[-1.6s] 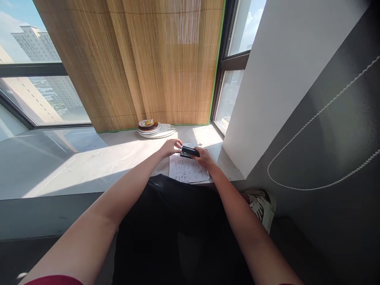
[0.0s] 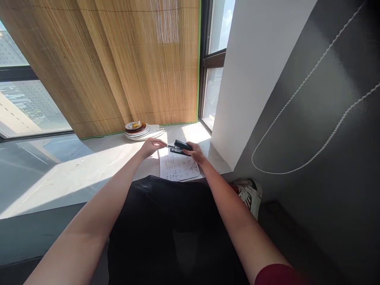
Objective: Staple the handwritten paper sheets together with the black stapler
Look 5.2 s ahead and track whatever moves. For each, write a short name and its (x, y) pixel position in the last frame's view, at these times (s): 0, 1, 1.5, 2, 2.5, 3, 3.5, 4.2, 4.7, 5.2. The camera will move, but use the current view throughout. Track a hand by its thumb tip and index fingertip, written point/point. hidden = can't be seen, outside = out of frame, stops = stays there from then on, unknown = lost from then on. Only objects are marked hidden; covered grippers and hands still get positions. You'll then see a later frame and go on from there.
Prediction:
black stapler: (182, 148) (202, 139) (196, 144) (193, 143) stops
left hand: (168, 146)/(167, 145) (180, 153)/(180, 147) (185, 160)/(187, 152) (187, 162)/(192, 153) stops
right hand: (181, 149)/(184, 148) (202, 142)/(203, 139) (200, 146)/(197, 140) (196, 146)/(191, 139) stops

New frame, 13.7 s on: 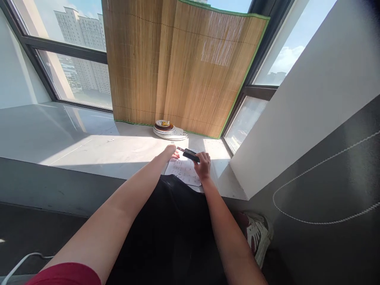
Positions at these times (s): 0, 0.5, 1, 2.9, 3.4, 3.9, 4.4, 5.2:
left hand: (177, 145)/(179, 150) (179, 146)/(178, 148) (177, 140)/(178, 140) (172, 144)/(174, 143) (172, 145)/(174, 144) (171, 142)/(174, 143) (177, 135)/(178, 136) (186, 152)/(185, 150)

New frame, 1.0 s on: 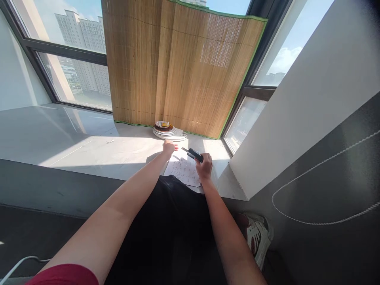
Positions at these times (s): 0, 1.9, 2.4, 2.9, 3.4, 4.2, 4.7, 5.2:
left hand: (176, 141)/(177, 141) (171, 145)/(174, 144) (171, 146)/(174, 145) (170, 143)/(173, 144) (176, 136)/(177, 137) (186, 153)/(184, 151) (186, 156)/(185, 154) (186, 157)/(185, 155)

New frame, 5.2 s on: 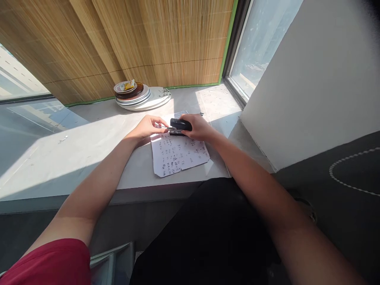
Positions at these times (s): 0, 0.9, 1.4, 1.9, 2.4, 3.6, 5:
black stapler: (181, 127) (179, 127) (179, 124) (177, 129) (200, 116) (204, 136) (166, 137)
handwritten paper sheets: (178, 149) (178, 149) (178, 149) (182, 148) (174, 151) (193, 152) (176, 151)
left hand: (169, 131)/(168, 128) (169, 131)/(170, 125) (169, 123)/(168, 122) (167, 124)/(169, 120) (165, 133)/(171, 128) (171, 128)/(177, 127) (81, 94)/(106, 106)
right hand: (181, 134)/(179, 127) (175, 134)/(173, 127) (176, 129)/(177, 122) (174, 134)/(175, 128) (195, 118)/(195, 112) (196, 140)/(191, 131) (152, 132)/(148, 131)

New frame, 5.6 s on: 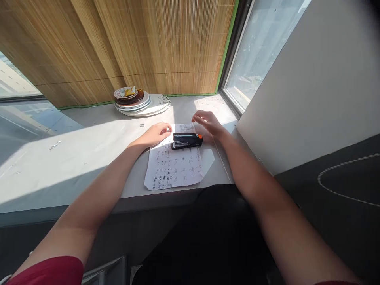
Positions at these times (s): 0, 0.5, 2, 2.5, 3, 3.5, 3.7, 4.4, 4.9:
black stapler: (187, 140) (178, 123) (188, 140) (188, 140) (188, 140) (188, 140) (185, 139) (182, 123) (177, 127)
left hand: (170, 134)/(172, 134) (172, 134)/(170, 133) (167, 133)/(171, 132) (167, 134)/(171, 133) (167, 131)/(169, 132) (167, 130)/(168, 131) (166, 126)/(166, 130) (157, 119)/(166, 124) (160, 121)/(165, 122)
right hand: (188, 119)/(187, 121) (176, 131)/(183, 130) (203, 138)/(194, 135) (201, 138)/(190, 135) (199, 137)/(191, 137) (193, 126)/(187, 124) (189, 148)/(181, 140) (185, 130)/(177, 121) (178, 137)/(169, 129)

